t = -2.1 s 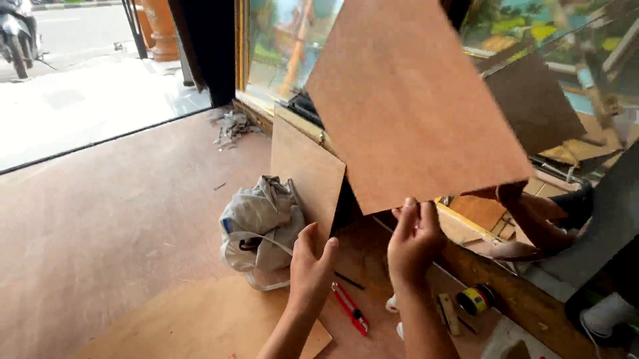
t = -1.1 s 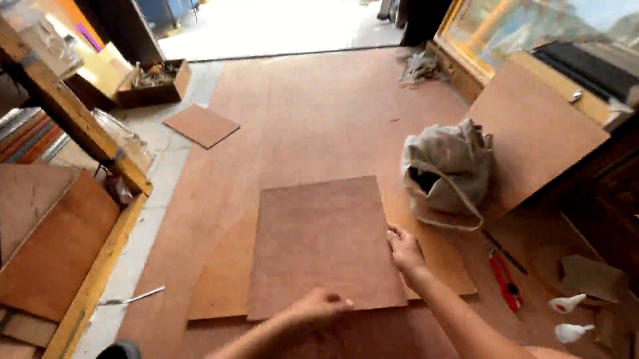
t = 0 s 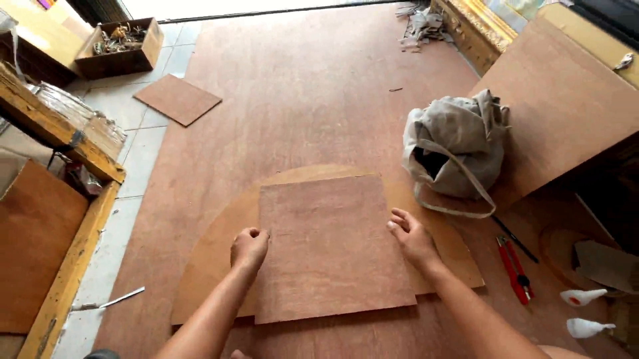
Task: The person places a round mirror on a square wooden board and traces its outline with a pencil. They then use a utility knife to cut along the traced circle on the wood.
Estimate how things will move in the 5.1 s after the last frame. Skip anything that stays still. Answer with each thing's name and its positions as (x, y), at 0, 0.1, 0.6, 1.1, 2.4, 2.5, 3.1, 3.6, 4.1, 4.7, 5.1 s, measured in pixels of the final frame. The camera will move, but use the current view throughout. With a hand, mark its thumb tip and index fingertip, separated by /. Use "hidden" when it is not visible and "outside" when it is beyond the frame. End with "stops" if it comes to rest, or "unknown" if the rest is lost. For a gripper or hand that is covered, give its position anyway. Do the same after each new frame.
left hand: (268, 236)/(261, 234) (266, 234)/(255, 230) (327, 233)/(323, 252) (582, 289)/(585, 267) outside outside outside outside outside outside outside
right hand: (390, 223)/(394, 208) (392, 222)/(394, 208) (473, 226)/(460, 216) outside outside outside outside outside outside outside outside

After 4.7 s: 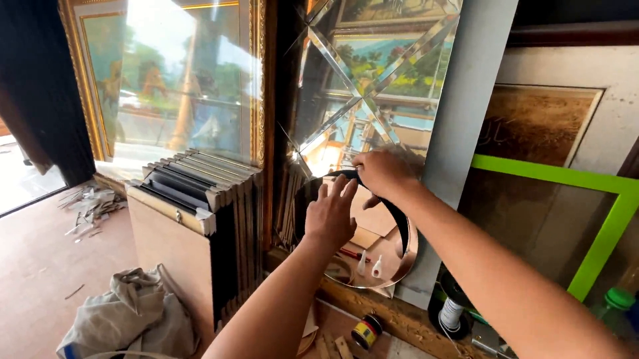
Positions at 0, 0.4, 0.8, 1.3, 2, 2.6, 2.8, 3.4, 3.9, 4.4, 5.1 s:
round mirror: (363, 215) (364, 217) (365, 216) (429, 203) (512, 105) (333, 162) (228, 223) outside outside outside outside
stack of round mirrors: (355, 229) (352, 229) (349, 230) (353, 234) (368, 231) (358, 263) (358, 263) hidden hidden hidden hidden
left hand: (353, 224)/(354, 185) (352, 228)/(352, 181) (351, 233)/(352, 184) (357, 234)/(355, 184) (355, 223)/(364, 179) (231, 192)/(273, 188) (122, 272)/(132, 255) outside outside outside outside
right hand: (363, 163)/(354, 164) (355, 172)/(352, 168) (360, 189)/(359, 183) (458, 152)/(457, 140) (613, 147)/(624, 152) (421, 178)/(425, 177) (315, 216)/(317, 214) outside outside outside outside

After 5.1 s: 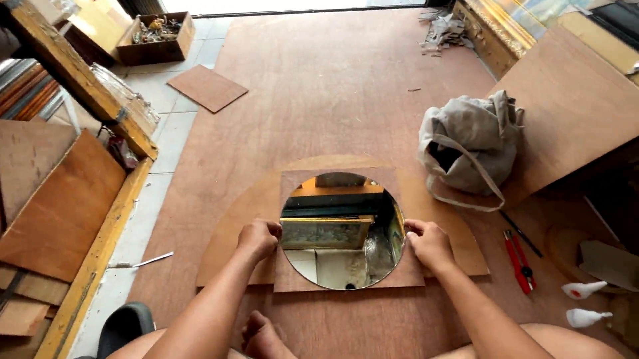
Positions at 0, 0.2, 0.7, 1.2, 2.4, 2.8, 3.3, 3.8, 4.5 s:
left hand: (269, 242)/(283, 231) (273, 242)/(286, 231) (282, 247)/(289, 234) (281, 239)/(276, 224) (297, 238)/(282, 217) (298, 239)/(282, 217) (297, 239)/(283, 217) (328, 239)/(323, 208) (405, 250)/(395, 219)
right hand: (410, 234)/(405, 221) (412, 235)/(406, 221) (414, 235)/(408, 223) (415, 235)/(416, 220) (399, 233)/(406, 214) (400, 233)/(406, 214) (401, 235)/(406, 215) (471, 218)/(468, 221) (530, 223)/(525, 227)

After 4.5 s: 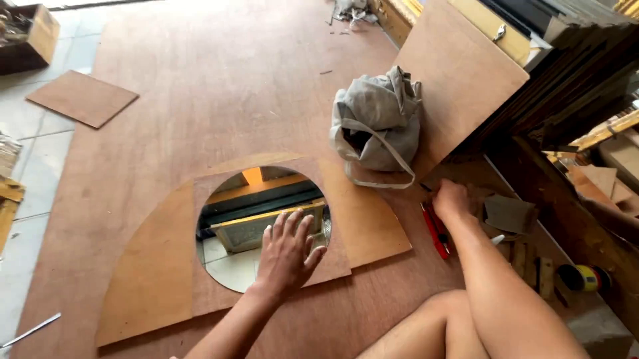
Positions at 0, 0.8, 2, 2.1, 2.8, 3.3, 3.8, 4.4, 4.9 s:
black pencil: (435, 196) (340, 222) (324, 248) (319, 252) (310, 260) (303, 265) (301, 267) (318, 247) (333, 228)
left hand: (323, 248)/(309, 217) (268, 266)/(267, 241) (285, 264)/(280, 237) stops
right hand: (439, 192)/(437, 196) (327, 225)/(322, 226) (320, 253)/(316, 252) (316, 258)/(312, 256) (304, 268)/(299, 265) (299, 275)/(294, 273) (296, 277)/(290, 275) (314, 254)/(311, 255) (329, 232)/(327, 234)

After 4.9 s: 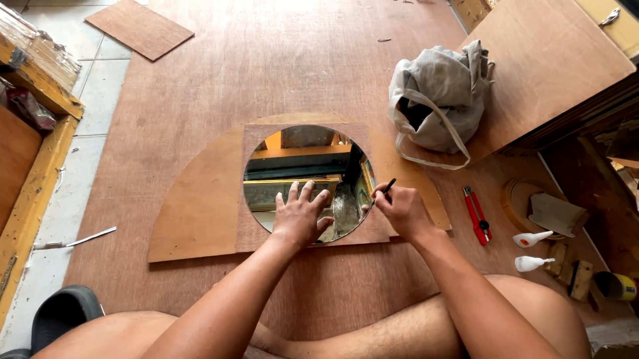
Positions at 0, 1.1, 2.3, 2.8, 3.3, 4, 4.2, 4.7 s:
black pencil: (383, 193) (388, 158) (375, 145) (360, 123) (341, 115) (320, 111) (292, 117) (265, 122)
left hand: (329, 221)/(326, 194) (331, 222)/(327, 195) (334, 222)/(329, 187) (335, 221)/(324, 176) stops
right hand: (378, 197)/(374, 199) (383, 157)/(381, 163) (370, 143)/(375, 155) (355, 123)/(362, 135) (334, 113)/(341, 123) (313, 108)/(318, 118) (286, 115)/(292, 125) (260, 121)/(268, 128)

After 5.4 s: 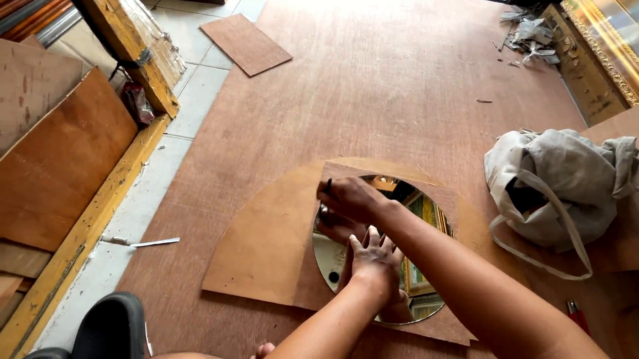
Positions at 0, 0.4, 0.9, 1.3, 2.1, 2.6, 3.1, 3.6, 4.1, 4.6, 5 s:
black pencil: (326, 191) (321, 193) (338, 177) (393, 164) (473, 252) (419, 322) (422, 329) (415, 331) (488, 311) (350, 282) (344, 290)
left hand: (407, 300)/(403, 245) (408, 300)/(400, 250) (409, 303)/(404, 242) (409, 303)/(404, 242) (405, 303)/(403, 246) (402, 302)/(402, 243) (405, 303)/(402, 245) (401, 300)/(402, 245) (408, 307)/(406, 248) (419, 295)/(405, 253) (412, 292)/(396, 258)
right hand: (320, 195)/(330, 201) (314, 193)/(331, 204) (332, 177)/(333, 186) (389, 161)/(386, 170) (473, 248)/(466, 250) (411, 327)/(403, 319) (411, 332)/(407, 331) (400, 334)/(401, 331) (473, 309)/(461, 301) (343, 292)/(338, 289) (348, 292)/(363, 295)

